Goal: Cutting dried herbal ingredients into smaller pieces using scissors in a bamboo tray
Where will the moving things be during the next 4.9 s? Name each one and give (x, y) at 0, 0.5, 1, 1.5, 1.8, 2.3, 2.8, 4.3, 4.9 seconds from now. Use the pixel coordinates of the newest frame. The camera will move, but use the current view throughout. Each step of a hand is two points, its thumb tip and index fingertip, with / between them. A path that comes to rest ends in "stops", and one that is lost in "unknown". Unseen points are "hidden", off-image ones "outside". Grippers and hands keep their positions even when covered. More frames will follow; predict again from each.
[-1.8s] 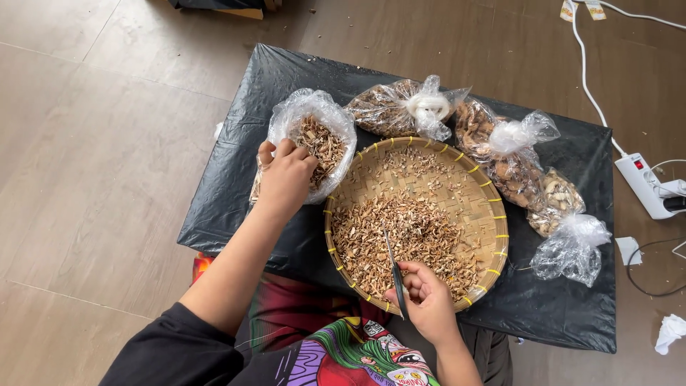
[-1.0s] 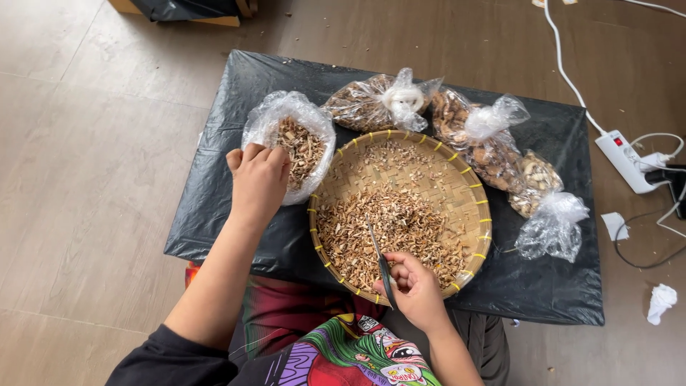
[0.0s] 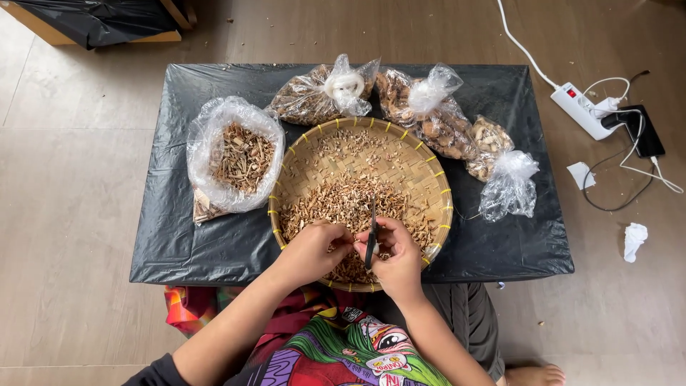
black-handled scissors: (372, 234) (386, 221) (379, 233) (358, 246) (360, 244) (361, 246) (362, 242) (361, 247) (361, 249)
thin dried herb stick: (355, 241) (360, 237) (345, 217) stops
left hand: (346, 250)/(349, 246) (356, 244)/(355, 239) (345, 223)/(343, 218) (345, 222)/(344, 218) (344, 221)/(345, 218) (343, 221)/(344, 217) (342, 220)/(344, 219) (343, 219)/(342, 225) (342, 223)/(340, 229)
right hand: (353, 247)/(373, 222) (362, 240)/(379, 218) (362, 252)/(372, 229) (347, 268)/(356, 245) (350, 264)/(353, 249) (348, 265)/(354, 250) (353, 260)/(356, 253) (350, 268)/(356, 253) (349, 268)/(355, 258)

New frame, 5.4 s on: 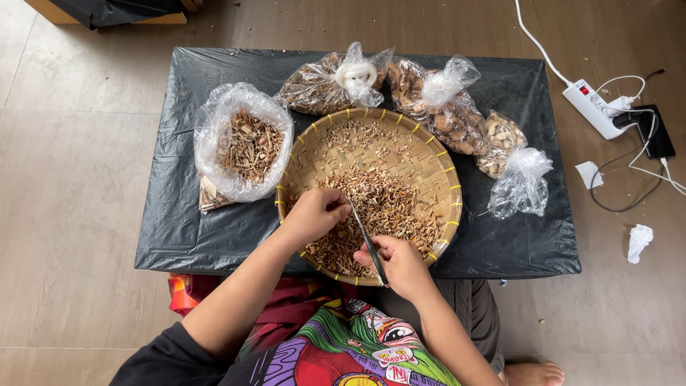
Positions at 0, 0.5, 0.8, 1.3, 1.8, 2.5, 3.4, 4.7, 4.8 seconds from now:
left hand: (344, 210)/(343, 217) (351, 206)/(351, 216) (350, 205)/(349, 214) (352, 209)/(350, 218) (351, 210)/(350, 216) (353, 216)/(349, 216) (225, 166)/(227, 163) (332, 210)/(329, 204) (341, 216)/(338, 209)
right hand: (356, 257)/(363, 254) (354, 257)/(361, 249) (356, 254)/(362, 250) (354, 261)/(361, 249) (355, 259)/(360, 248) (355, 253)/(363, 243) (353, 267)/(363, 238) (352, 274)/(361, 239) (353, 275)/(361, 243)

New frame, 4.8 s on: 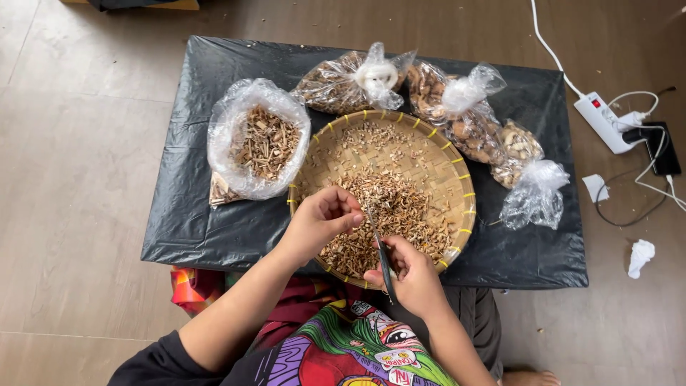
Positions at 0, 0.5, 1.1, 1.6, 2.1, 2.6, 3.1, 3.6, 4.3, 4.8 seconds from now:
left hand: (358, 219)/(356, 211) (372, 219)/(367, 213) (362, 209)/(362, 215) (362, 206)/(362, 212) (365, 209)/(366, 216) (366, 207)/(367, 214) (364, 208)/(364, 214) (363, 206)/(365, 216) (365, 209)/(365, 218) (334, 210)/(340, 199)
right hand: (367, 280)/(376, 247) (369, 269)/(376, 251) (372, 260)/(377, 252) (367, 264)/(376, 250) (369, 261)/(376, 252) (368, 265)/(376, 253) stops

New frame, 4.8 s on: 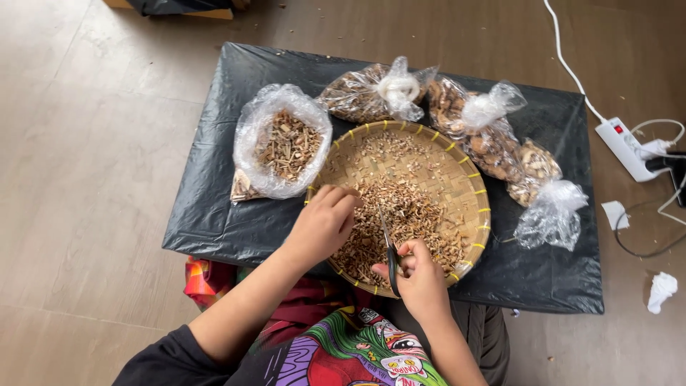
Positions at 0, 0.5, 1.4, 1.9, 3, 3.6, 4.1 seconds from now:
black-handled scissors: (389, 250) (373, 259) (379, 257) (380, 259) (393, 274) stops
left hand: (351, 214)/(358, 203) (275, 166)/(279, 153) (294, 164)/(295, 161) (294, 170)/(293, 160) (371, 230)/(372, 218) (376, 238)/(381, 219) (374, 234)/(379, 220)
right hand: (376, 270)/(400, 259) (363, 275)/(379, 256) (368, 276)/(383, 258) (370, 276)/(384, 258) (386, 305)/(397, 276) (387, 303)/(399, 280) (388, 296)/(396, 280)

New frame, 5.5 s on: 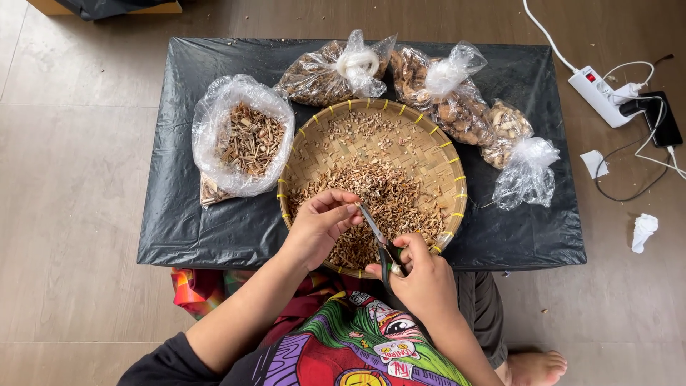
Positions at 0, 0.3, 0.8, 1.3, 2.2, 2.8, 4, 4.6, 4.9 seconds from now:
left hand: (350, 208)/(354, 200) (352, 212)/(356, 202) (354, 212)/(358, 199) (351, 210)/(356, 196) (357, 206)/(358, 208) (353, 205)/(357, 210) (354, 212)/(352, 213) (347, 198)/(348, 184) (350, 201)/(352, 190)
right hand: (370, 271)/(400, 246) (371, 270)/(401, 243) (371, 266)/(396, 247) (371, 263)/(396, 246) (368, 264)/(391, 246) (363, 258)/(383, 238) (367, 268)/(381, 246) (363, 261)/(384, 236) (362, 261)/(383, 238)

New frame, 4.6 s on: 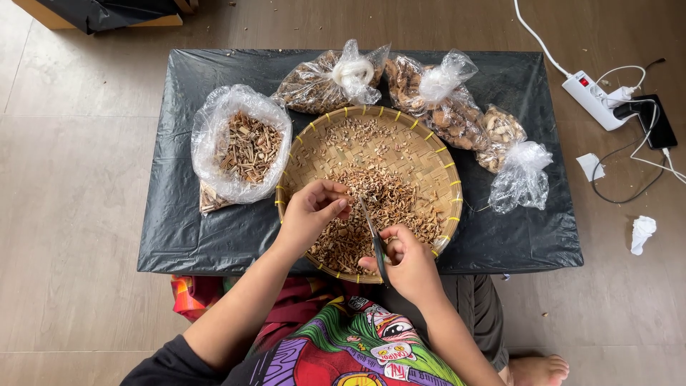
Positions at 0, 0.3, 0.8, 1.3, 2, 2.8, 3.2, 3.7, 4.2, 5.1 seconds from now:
black-handled scissors: (375, 239) (373, 238) (373, 239) (371, 240) (376, 240) (373, 231) (372, 233) (368, 229) (358, 245) (357, 247)
left hand: (344, 202)/(344, 188) (347, 204)/(348, 194) (351, 206)/(345, 197) (351, 211)/(342, 203) (357, 206)/(354, 201) (360, 208)/(358, 205) (359, 207)/(355, 206) (327, 209)/(338, 200) (239, 163)/(239, 154) (241, 168)/(241, 164)
right hand: (360, 264)/(381, 239) (360, 263)/(380, 240) (359, 261)/(379, 241) (358, 263)/(380, 241) (362, 254)/(375, 246) (361, 241)/(370, 242) (357, 241)/(367, 243) (353, 249)/(372, 234) (348, 266)/(362, 241) (348, 267)/(360, 244)

